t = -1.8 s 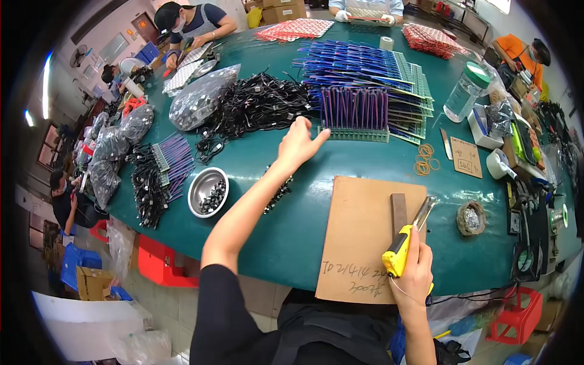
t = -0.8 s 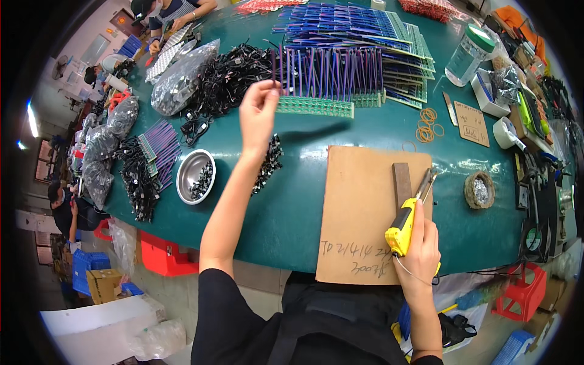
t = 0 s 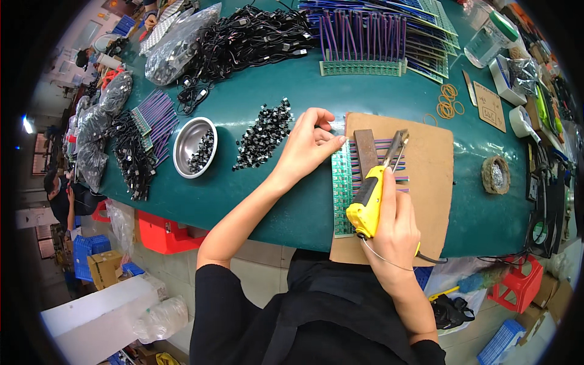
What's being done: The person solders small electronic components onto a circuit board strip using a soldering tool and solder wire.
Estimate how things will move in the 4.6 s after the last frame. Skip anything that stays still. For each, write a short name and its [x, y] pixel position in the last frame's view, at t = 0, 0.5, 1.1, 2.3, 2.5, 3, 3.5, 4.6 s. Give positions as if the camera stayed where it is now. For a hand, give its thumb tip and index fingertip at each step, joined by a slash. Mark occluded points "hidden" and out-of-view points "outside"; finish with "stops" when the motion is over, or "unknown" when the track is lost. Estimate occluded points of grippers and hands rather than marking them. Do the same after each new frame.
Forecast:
yellow soldering gun: [369, 199] [484, 225] [438, 225] [416, 205] [415, 204] [409, 203] [409, 204] [418, 209]
flat brown bar: [370, 175] [371, 190] stops
small black electronic component: hidden hidden [300, 120] [324, 140] stops
left hand: [341, 141]/[331, 119] [292, 121]/[293, 113] [301, 119]/[300, 122] [321, 140]/[325, 136] [323, 142]/[323, 138] stops
right hand: [368, 217]/[392, 171] [464, 240]/[472, 203] [436, 243]/[418, 214] [402, 220]/[393, 198] [400, 219]/[391, 197] [394, 217]/[387, 200] [393, 216]/[385, 200] [398, 224]/[392, 203]

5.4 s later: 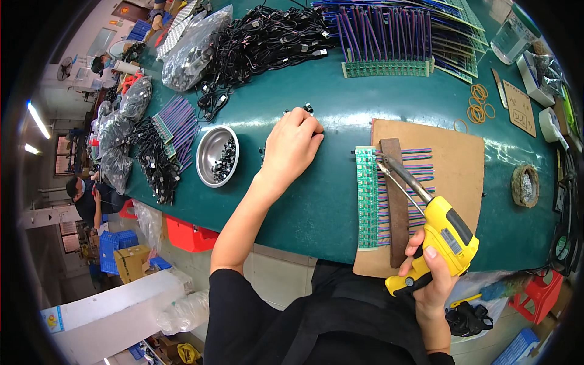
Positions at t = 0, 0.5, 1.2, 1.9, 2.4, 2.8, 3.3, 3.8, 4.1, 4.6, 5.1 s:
yellow soldering gun: [448, 233] [447, 233] [440, 231] [431, 229] [433, 232] [440, 235] [444, 238] [445, 238] [443, 238] [431, 237] [430, 238]
small black electronic component: hidden hidden hidden hidden hidden hidden hidden [318, 143] [342, 164] [353, 166] [354, 166]
left hand: [318, 137]/[318, 129] [322, 135]/[319, 130] [344, 153]/[343, 148] [352, 158]/[348, 144] unknown
right hand: [430, 249]/[425, 222] [428, 252]/[424, 221] [422, 248]/[417, 220] [411, 241]/[411, 221] [412, 246]/[406, 233] [415, 250]/[414, 226] [426, 254]/[422, 231] [424, 254]/[420, 233] [423, 252]/[420, 228] [410, 253]/[411, 229] [407, 254]/[411, 230]

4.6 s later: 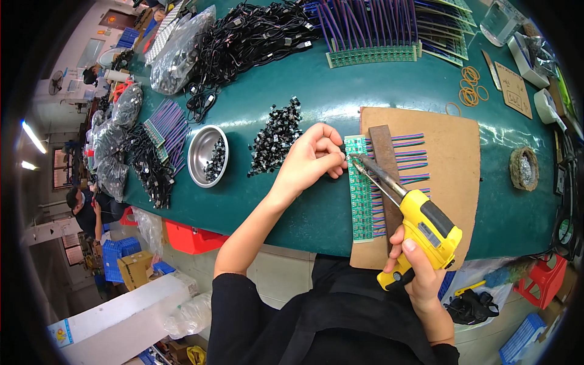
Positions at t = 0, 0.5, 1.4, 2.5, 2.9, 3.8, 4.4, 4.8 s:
yellow soldering gun: [428, 225] [427, 227] [444, 233] [441, 235] [439, 234] [427, 236] [425, 237] [445, 241]
small black electronic component: hidden hidden hidden [298, 106] [340, 160] [346, 164] stops
left hand: [342, 155]/[339, 144] [343, 155]/[339, 144] [343, 156]/[341, 149] [302, 103]/[301, 100] [337, 161]/[337, 155] [344, 163]/[340, 151] [344, 163]/[340, 151] [340, 159]/[337, 150]
right hand: [406, 243]/[406, 218] [404, 245]/[406, 219] [421, 248]/[420, 223] [420, 251]/[416, 227] [419, 252]/[416, 222] [403, 253]/[406, 228] [400, 256]/[403, 232] [423, 255]/[420, 231]

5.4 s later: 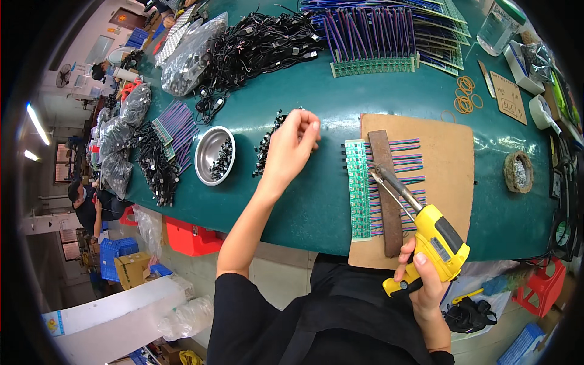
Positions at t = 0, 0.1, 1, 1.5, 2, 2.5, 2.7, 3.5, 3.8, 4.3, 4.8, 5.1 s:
yellow soldering gun: [440, 240] [438, 239] [424, 241] [422, 242] [423, 244] [444, 244] [443, 244] [427, 247] [424, 247] [423, 249] [426, 250] [436, 250]
small black electronic component: [317, 123] [323, 137] [346, 174] stops
left hand: [317, 127]/[316, 128] [322, 139]/[321, 137] [345, 174]/[341, 157] [345, 174]/[341, 158] unknown
right hand: [419, 255]/[415, 238] [417, 255]/[413, 236] [402, 257]/[402, 235] [401, 258]/[402, 235] [400, 260]/[402, 238] [424, 259]/[422, 239] [423, 259]/[421, 237] [404, 265]/[403, 245] [401, 263]/[401, 243] [401, 266]/[403, 243] [402, 267]/[403, 245] [415, 266]/[413, 245]

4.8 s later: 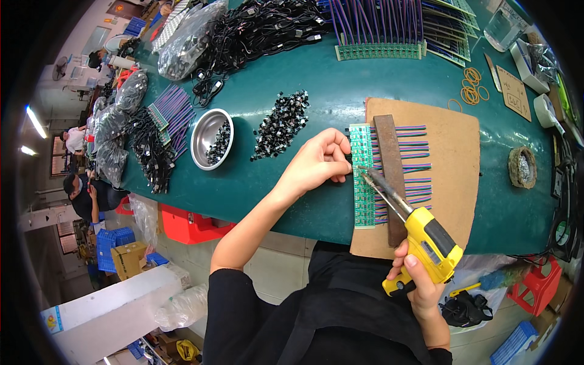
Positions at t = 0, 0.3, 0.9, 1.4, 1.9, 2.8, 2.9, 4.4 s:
yellow soldering gun: [432, 241] [442, 241] [442, 243] [434, 244] [429, 245] [426, 248] [427, 248] [507, 263]
left hand: [348, 167]/[345, 153] [347, 167]/[345, 153] [311, 119]/[311, 116] [344, 169]/[346, 162] [349, 174]/[342, 155] [349, 174]/[342, 155] [349, 174]/[342, 155] [318, 141]/[319, 137]
right hand: [407, 258]/[407, 235] [420, 257]/[418, 235] [421, 258]/[420, 234] [413, 262]/[412, 238] [408, 261]/[406, 241] [406, 264]/[403, 250] [406, 265]/[403, 250] [494, 265]/[505, 236]

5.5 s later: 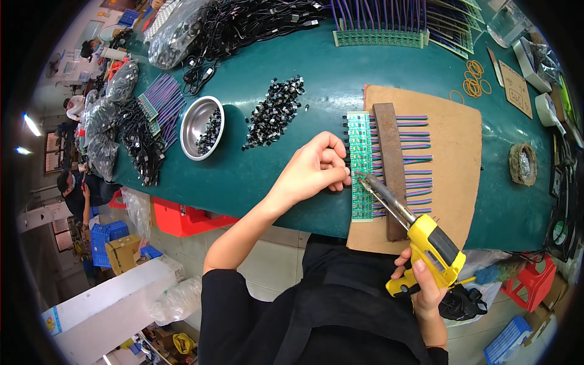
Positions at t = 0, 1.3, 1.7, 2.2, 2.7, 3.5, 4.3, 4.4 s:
left hand: [345, 170]/[340, 156] [346, 169]/[341, 157] [345, 169]/[341, 157] [308, 107]/[305, 100] [338, 176]/[337, 173] [345, 179]/[341, 165] stops
right hand: [417, 261]/[413, 241] [411, 262]/[412, 240] [421, 262]/[421, 237] [425, 266]/[426, 239] [420, 267]/[419, 240] [412, 267]/[411, 246] stops

